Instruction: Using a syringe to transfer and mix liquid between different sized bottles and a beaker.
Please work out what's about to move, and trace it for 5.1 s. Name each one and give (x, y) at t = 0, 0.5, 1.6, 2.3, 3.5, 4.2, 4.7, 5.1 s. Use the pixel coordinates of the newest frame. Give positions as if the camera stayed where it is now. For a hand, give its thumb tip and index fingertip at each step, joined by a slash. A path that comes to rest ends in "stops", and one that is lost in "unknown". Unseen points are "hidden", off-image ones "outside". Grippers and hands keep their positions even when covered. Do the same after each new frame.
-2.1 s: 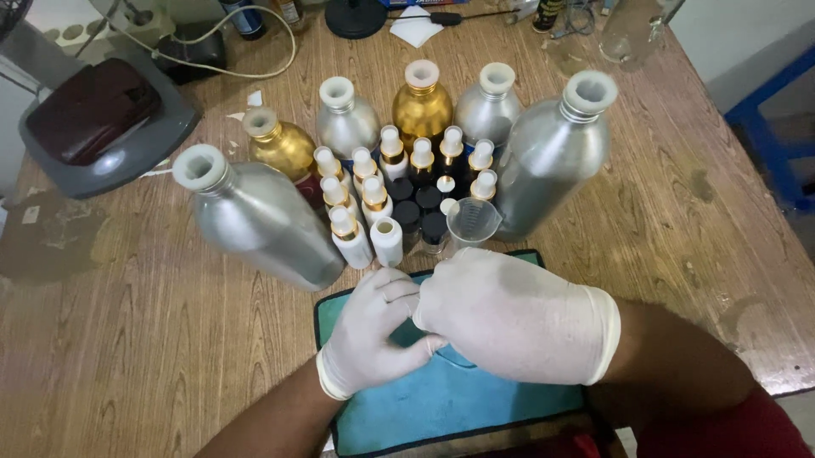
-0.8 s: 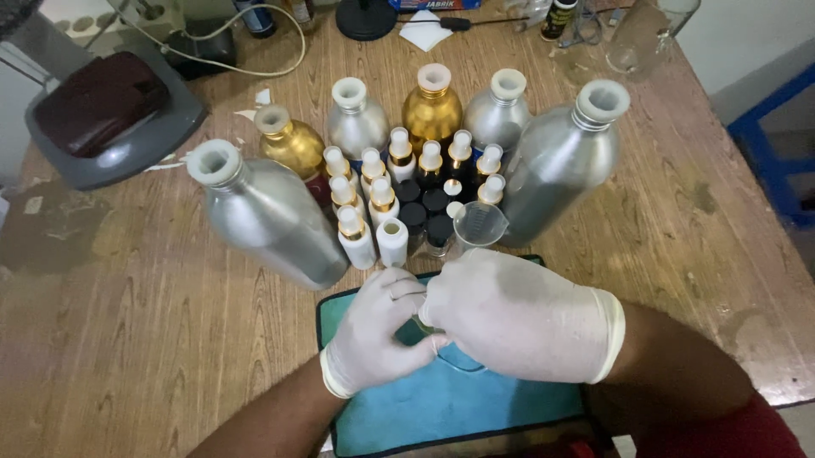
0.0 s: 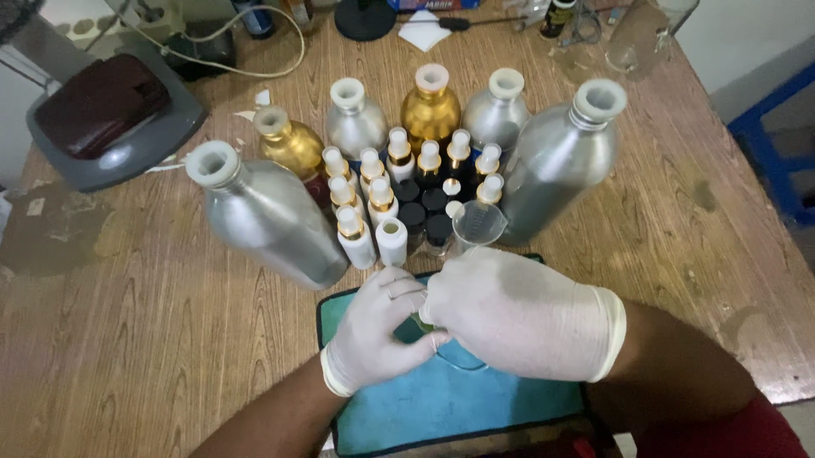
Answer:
left hand: (444, 342)/(431, 303) (445, 345)/(434, 307) (445, 344)/(432, 311) (443, 345)/(434, 311) (444, 341)/(437, 311) (446, 341)/(439, 310) (442, 341)/(434, 305) (434, 333)/(421, 281)
right hand: (454, 332)/(457, 327) (457, 333)/(460, 331) (460, 341)/(462, 334) (462, 341)/(464, 333) (477, 336)/(477, 328) (480, 332)/(486, 332) (470, 333)/(474, 326) (471, 330)/(474, 323)

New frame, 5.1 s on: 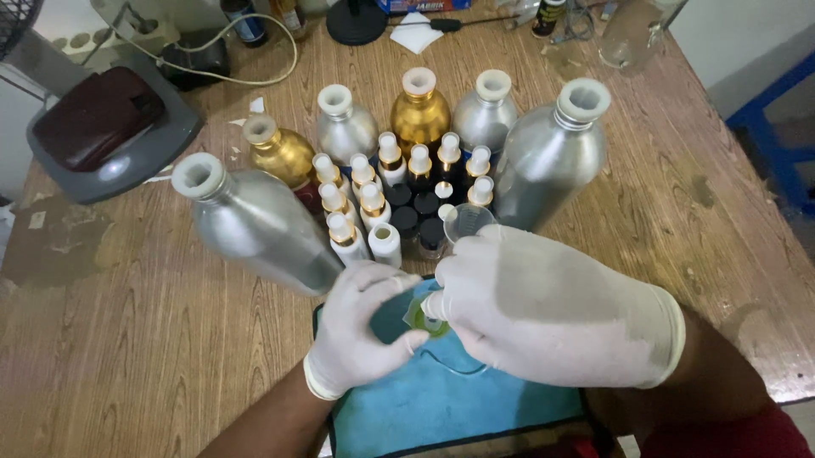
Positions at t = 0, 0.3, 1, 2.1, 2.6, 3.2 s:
small white open bottle: (385, 246) (385, 246) (385, 246) (392, 263) (383, 281) (385, 281)
clear plastic syringe: (433, 321) (431, 316) (438, 319) (436, 317) (436, 308) (439, 289)
left hand: (426, 330)/(412, 279) (393, 288)/(373, 249) (403, 284)/(388, 231) (394, 275)/(381, 261) (390, 283)/(370, 263) (393, 289)/(375, 261)
right hand: (458, 326)/(461, 320) (460, 323)/(471, 320) (462, 322)/(465, 318) (467, 323)/(481, 322) (468, 314)/(453, 309) (486, 303)/(449, 285)

